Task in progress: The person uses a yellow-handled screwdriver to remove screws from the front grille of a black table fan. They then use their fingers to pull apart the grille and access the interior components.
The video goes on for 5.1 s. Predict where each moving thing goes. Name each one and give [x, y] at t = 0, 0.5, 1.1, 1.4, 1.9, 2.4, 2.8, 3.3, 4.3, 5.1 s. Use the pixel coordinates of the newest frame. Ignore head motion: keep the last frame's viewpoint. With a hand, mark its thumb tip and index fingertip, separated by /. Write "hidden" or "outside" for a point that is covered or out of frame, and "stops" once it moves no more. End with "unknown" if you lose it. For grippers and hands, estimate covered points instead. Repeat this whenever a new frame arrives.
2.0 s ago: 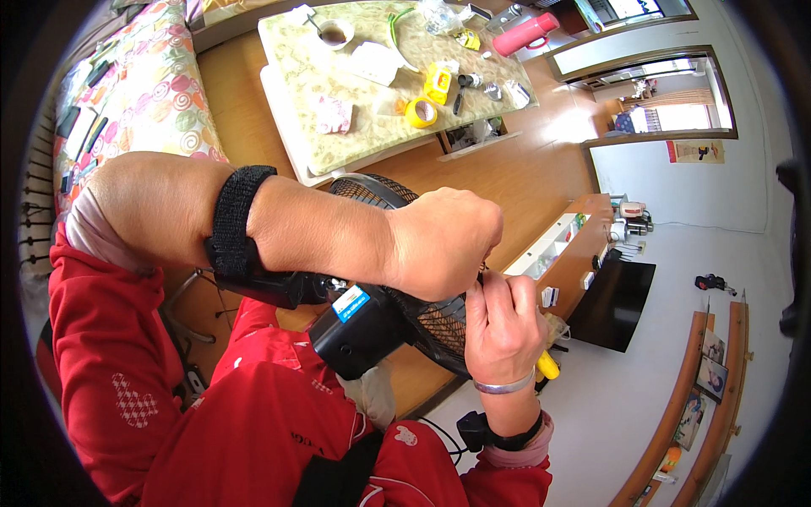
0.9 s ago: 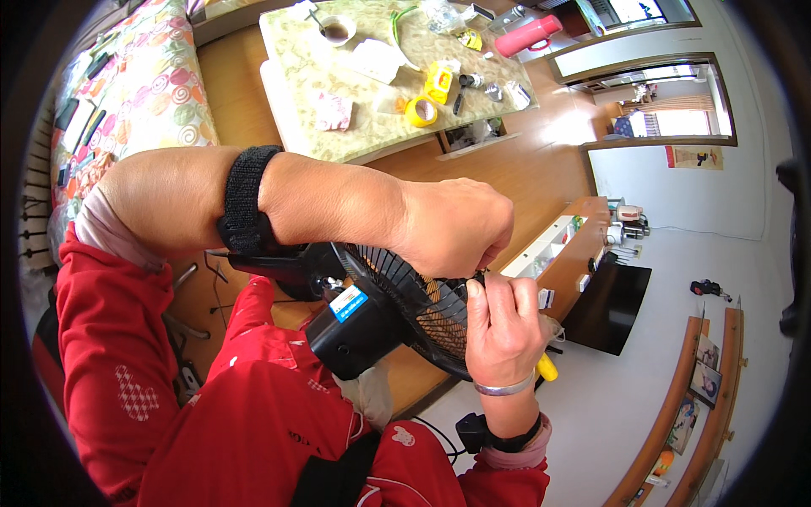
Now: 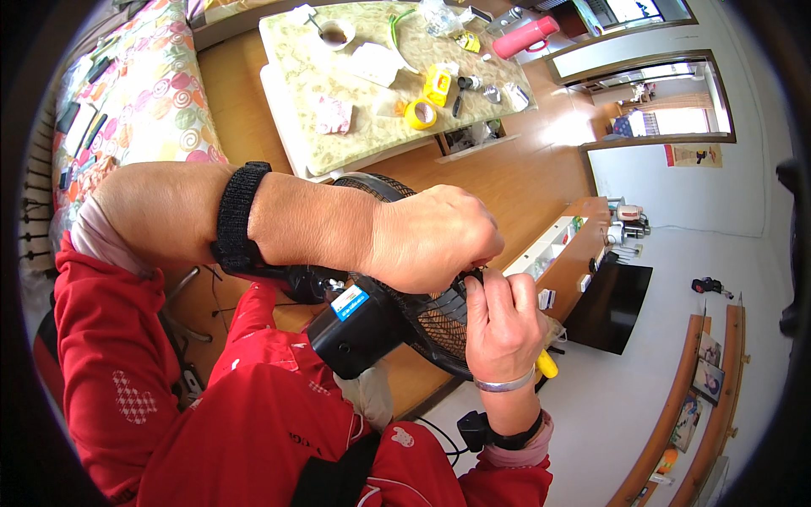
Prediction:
yellow-handled screwdriver: [545, 363] [548, 362] [555, 363] [559, 363] [564, 363] hidden hidden hidden [509, 330] [508, 341]
right hand: [468, 283]/[483, 275] [467, 284]/[487, 274] [496, 305]/[498, 292] [495, 304]/[496, 292] [501, 298]/[497, 288] [497, 289]/[500, 282] [497, 274]/[512, 251] [495, 280]/[507, 256] [505, 340]/[512, 325] [506, 348]/[511, 332]

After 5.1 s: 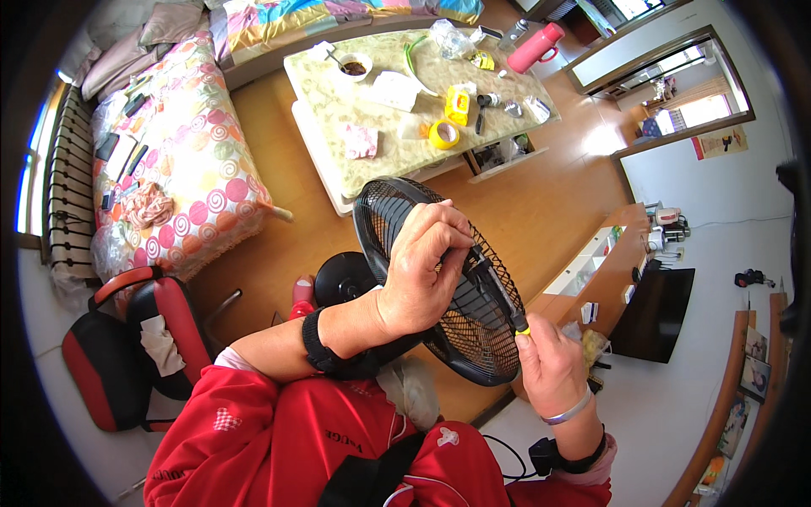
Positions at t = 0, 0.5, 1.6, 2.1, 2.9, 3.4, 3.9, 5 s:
yellow-handled screwdriver: [522, 330] [527, 327] [528, 323] [528, 342] [527, 341] [526, 337] [532, 328] [536, 350]
right hand: [520, 337]/[525, 321] [519, 335]/[531, 313] [523, 329]/[531, 303] [532, 325]/[518, 332] [521, 335]/[522, 329] [522, 330]/[517, 330] [518, 336]/[524, 319] [525, 357]/[539, 327]

